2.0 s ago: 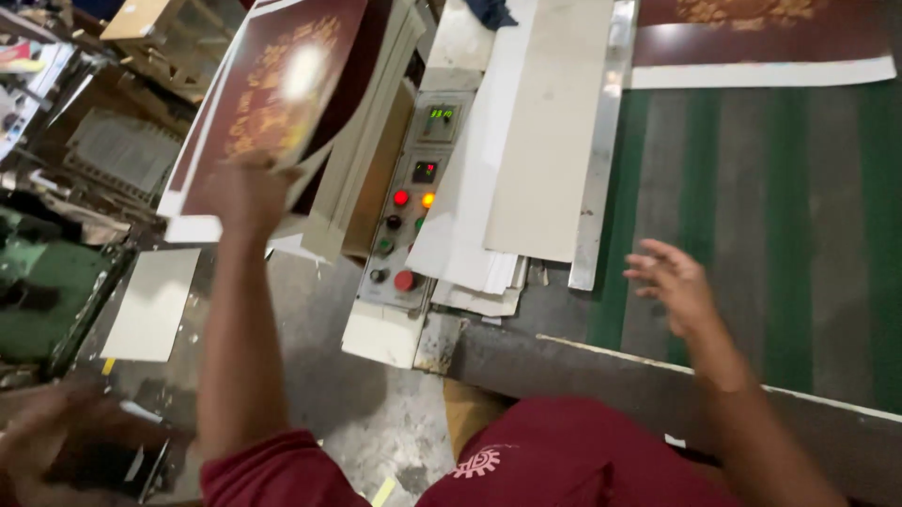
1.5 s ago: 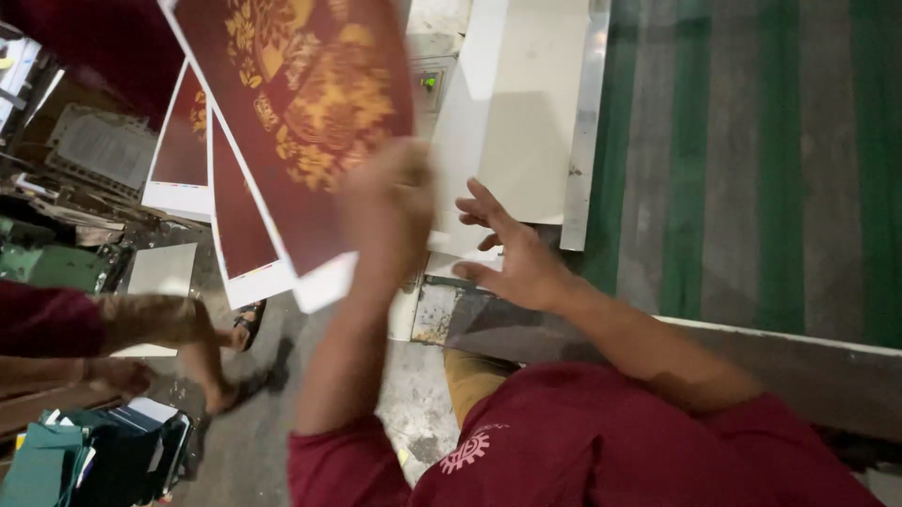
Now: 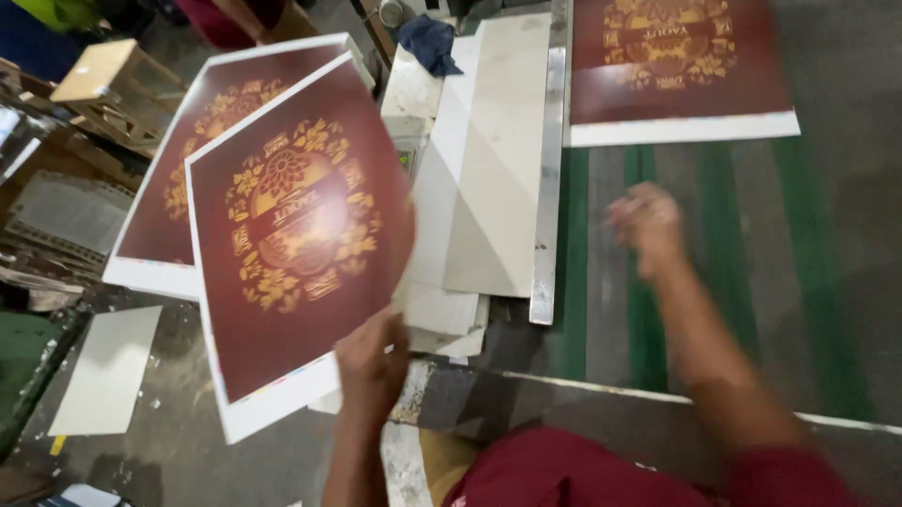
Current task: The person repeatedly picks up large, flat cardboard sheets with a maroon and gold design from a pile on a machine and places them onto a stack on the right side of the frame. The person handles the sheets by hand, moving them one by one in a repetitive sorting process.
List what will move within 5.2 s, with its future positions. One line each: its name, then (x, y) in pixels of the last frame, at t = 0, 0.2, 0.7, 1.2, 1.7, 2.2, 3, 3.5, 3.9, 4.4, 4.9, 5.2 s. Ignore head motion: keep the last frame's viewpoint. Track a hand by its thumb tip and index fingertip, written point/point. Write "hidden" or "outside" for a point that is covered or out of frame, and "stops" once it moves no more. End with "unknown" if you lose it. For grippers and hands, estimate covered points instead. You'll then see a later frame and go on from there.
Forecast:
maroon and gold printed sheet: (299, 218) (363, 220) (626, 177) (687, 147) (667, 109) (667, 109) hidden hidden hidden hidden hidden hidden
maroon and gold printed sheet: (197, 134) (197, 134) (197, 134) (197, 134) (251, 170) (312, 239) (626, 190) (654, 145) (667, 86) (669, 47) (669, 47) hidden
maroon and gold printed sheet: hidden hidden hidden hidden hidden (149, 220) (149, 220) (157, 148) (203, 145) (257, 141) (457, 179) (624, 156)
left hand: (397, 320)/(399, 310) (526, 327)/(515, 318) (326, 271)/(286, 257) (264, 278)/(223, 274) (239, 267)/(231, 284) (482, 328)/(467, 328) (270, 280)/(233, 263) (246, 271)/(238, 276) (222, 271)/(222, 292) (325, 264)/(328, 267) (481, 281)/(480, 258) (250, 226)/(200, 231)
right hand: (624, 202)/(629, 192) (511, 376)/(502, 314) (712, 324)/(721, 312) (747, 268)/(760, 252) (666, 266)/(678, 252) (486, 340)/(481, 330) (761, 364)/(783, 349) (788, 262)/(798, 250) (779, 181)/(782, 172) (640, 221)/(645, 209) (582, 306)/(586, 296) (723, 300)/(730, 289)

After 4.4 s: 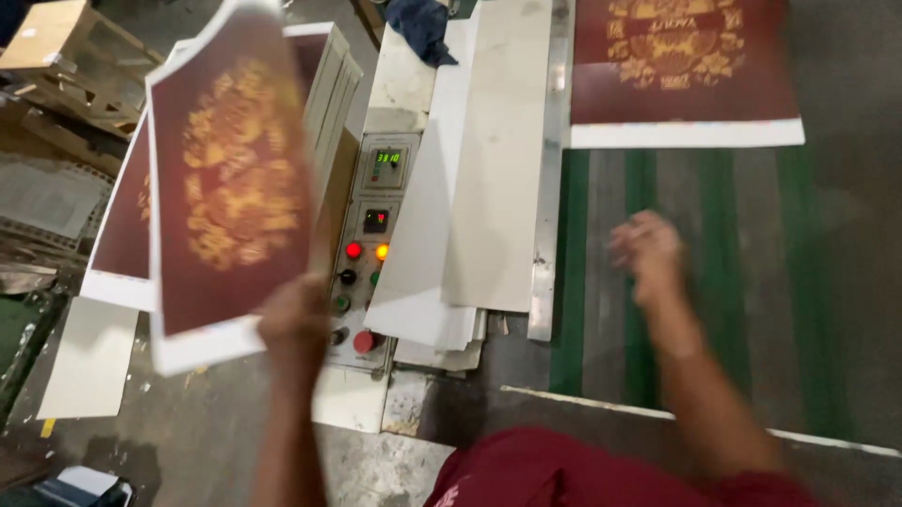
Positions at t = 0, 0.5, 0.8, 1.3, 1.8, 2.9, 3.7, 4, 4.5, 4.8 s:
maroon and gold printed sheet: (237, 169) (450, 188) (622, 169) (652, 137) (647, 75) hidden hidden hidden hidden hidden
maroon and gold printed sheet: (127, 211) (127, 211) (127, 211) (127, 211) (145, 193) (263, 206) (690, 119) (678, 74) (649, 65) (649, 65)
maroon and gold printed sheet: hidden hidden hidden hidden hidden (180, 293) (252, 162) (250, 172) (342, 165) (515, 174)
left hand: (314, 288)/(318, 291) (476, 302)/(475, 279) (231, 238)/(176, 244) (221, 285)/(197, 288) (186, 281)/(179, 285) (383, 243)/(382, 258) (307, 295)/(292, 270) (293, 291)/(288, 291) (493, 299)/(485, 281) (406, 273)/(400, 254)
right hand: (634, 230)/(638, 217) (574, 315)/(578, 305) (711, 313)/(718, 302) (719, 252)/(724, 241) (670, 251)/(678, 234) (460, 323)/(454, 288) (768, 238)/(783, 226) (751, 158)/(756, 152) (549, 300)/(535, 282) (633, 298)/(639, 279)

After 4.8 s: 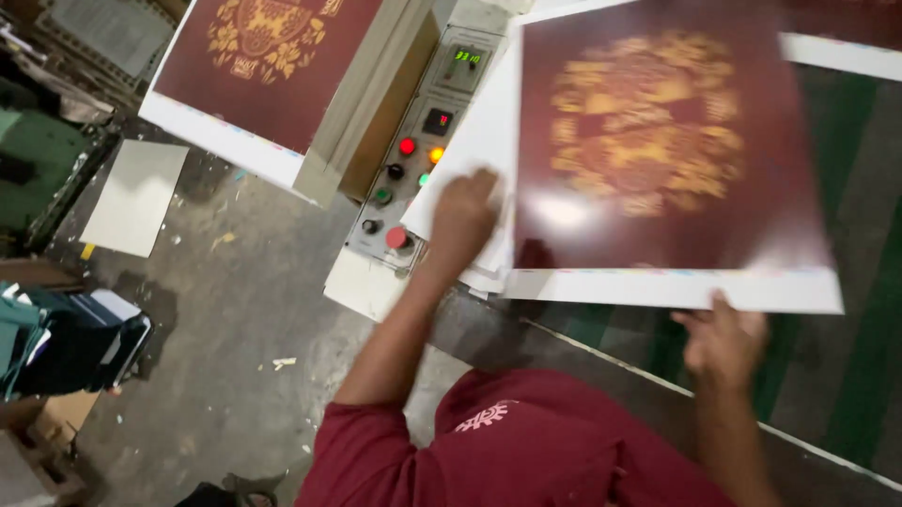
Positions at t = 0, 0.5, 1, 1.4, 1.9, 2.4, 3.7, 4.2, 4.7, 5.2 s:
maroon and gold printed sheet: (645, 124) (810, 173) (830, 90) (860, 38) (860, 38) hidden hidden hidden hidden hidden
maroon and gold printed sheet: (268, 35) (268, 35) (302, 5) (402, 106) (581, 175) (806, 197) outside outside hidden hidden
maroon and gold printed sheet: hidden hidden hidden outside outside outside (564, 190) (840, 208) (870, 167) (871, 55)
left hand: (494, 204)/(495, 184) (299, 167)/(272, 177) (230, 147)/(230, 166) (506, 224)/(496, 239) (470, 179)/(466, 175) (307, 169)/(269, 182) (669, 293)/(644, 270) (330, 174)/(260, 157) (302, 165)/(283, 168) (268, 139)/(270, 154)
right hand: (716, 290)/(729, 273) (837, 360)/(863, 347) (860, 233)/(854, 223) (616, 287)/(614, 265) (700, 323)/(704, 308) (857, 388)/(886, 378) (592, 306)/(590, 288) (807, 369)/(822, 357) (830, 354)/(848, 342) (816, 286)/(826, 280)

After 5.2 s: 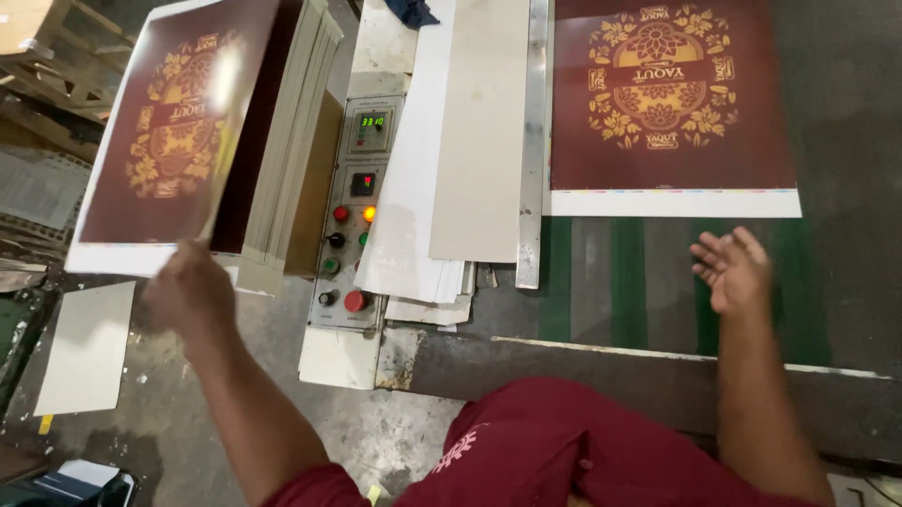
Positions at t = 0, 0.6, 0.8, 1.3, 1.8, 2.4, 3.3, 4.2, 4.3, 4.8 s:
maroon and gold printed sheet: (176, 120) (430, 204) (491, 189) (665, 178) (669, 134) (638, 85) hidden hidden hidden hidden
maroon and gold printed sheet: hidden (171, 133) (171, 133) (171, 133) (200, 116) (296, 189) (658, 172) (670, 107) (673, 104) hidden
maroon and gold printed sheet: hidden hidden hidden hidden hidden (133, 216) (133, 216) (219, 124) (220, 127) (603, 195)
left hand: (197, 246)/(204, 259) (567, 272)/(541, 267) (447, 228)/(446, 234) (250, 249)/(217, 265) (215, 221)/(216, 242) (458, 257)/(450, 268) (286, 207)/(231, 193) (231, 239)/(222, 246) (211, 233)/(205, 244) (549, 228)/(532, 247)
right hand: (727, 234)/(734, 226) (560, 318)/(557, 306) (631, 294)/(631, 281) (784, 334)/(790, 317) (747, 267)/(765, 254) (622, 271)/(623, 252) (788, 335)/(790, 322) (744, 227)/(740, 219) (731, 245)/(744, 233) (491, 300)/(502, 232)

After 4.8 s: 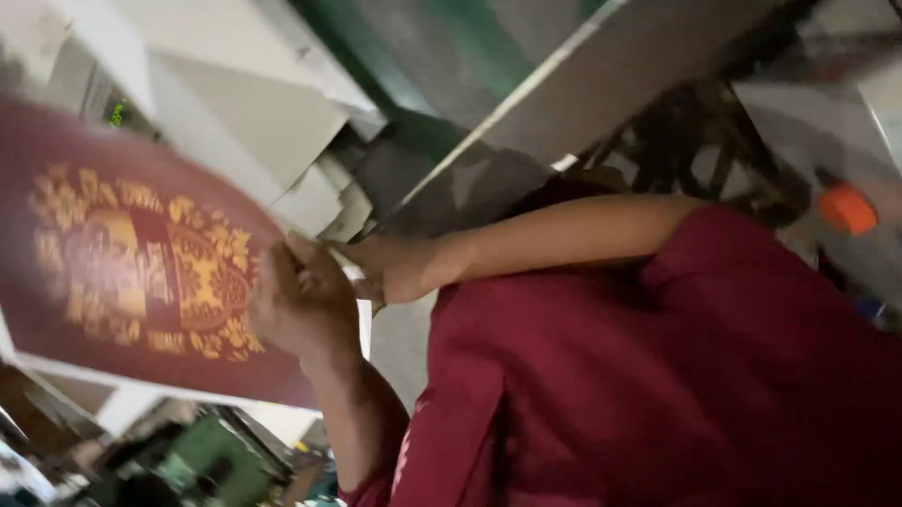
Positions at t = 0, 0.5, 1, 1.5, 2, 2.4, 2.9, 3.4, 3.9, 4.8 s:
maroon and gold printed sheet: (148, 268) (385, 55) (383, 33) (228, 32) (70, 65) (70, 65) (70, 65) hidden hidden hidden
maroon and gold printed sheet: hidden (69, 283) (69, 283) (82, 306) (84, 304) (107, 283) (314, 156) outside outside hidden
maroon and gold printed sheet: hidden hidden hidden hidden hidden outside outside outside (48, 359) (295, 94)
left hand: (289, 235)/(300, 259) (165, 288)/(143, 287) (178, 352)/(156, 371) (158, 412)/(165, 414) (136, 402)/(136, 422) (143, 341)/(161, 334) (255, 273)/(229, 277) (195, 367)/(166, 392) (194, 361)/(207, 370) (153, 331)/(146, 334)
right hand: (340, 309)/(313, 235) (514, 167)/(509, 156) (660, 64)/(671, 42) outside (524, 76)/(527, 47) (410, 204)/(402, 179) (458, 169)/(450, 151) (591, 36)/(596, 4) outside (486, 123)/(486, 109)

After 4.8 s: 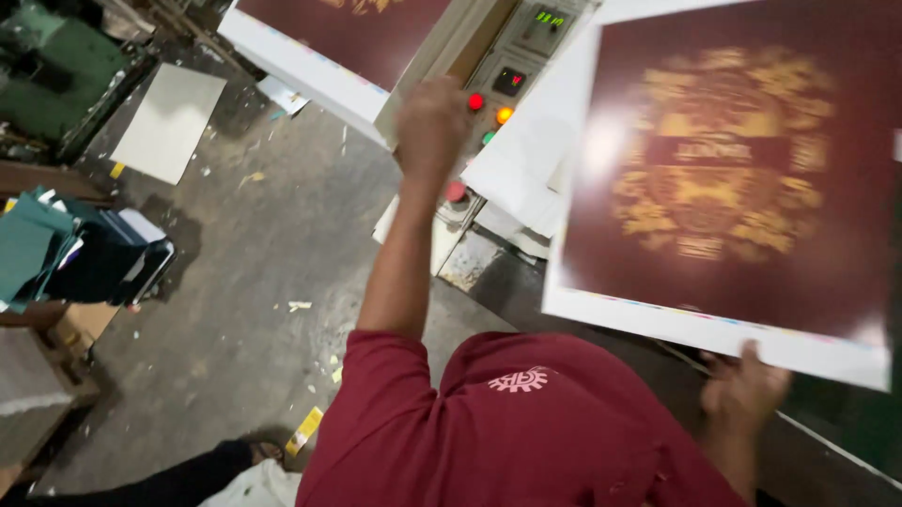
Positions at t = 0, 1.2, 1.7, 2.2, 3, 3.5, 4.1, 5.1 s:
maroon and gold printed sheet: (722, 152) (890, 148) hidden hidden hidden hidden hidden hidden
maroon and gold printed sheet: (345, 28) (482, 25) (606, 164) (663, 155) outside outside outside hidden
maroon and gold printed sheet: hidden outside outside outside outside outside (640, 147) (895, 212)
left hand: (460, 95)/(456, 90) (523, 173)/(522, 176) unknown
right hand: (750, 336)/(759, 329) (837, 329)/(853, 325) (717, 312)/(717, 290) (780, 328)/(807, 302) (863, 359)/(886, 351) (786, 322)/(806, 314) (693, 310)/(692, 304) (861, 375)/(889, 371)

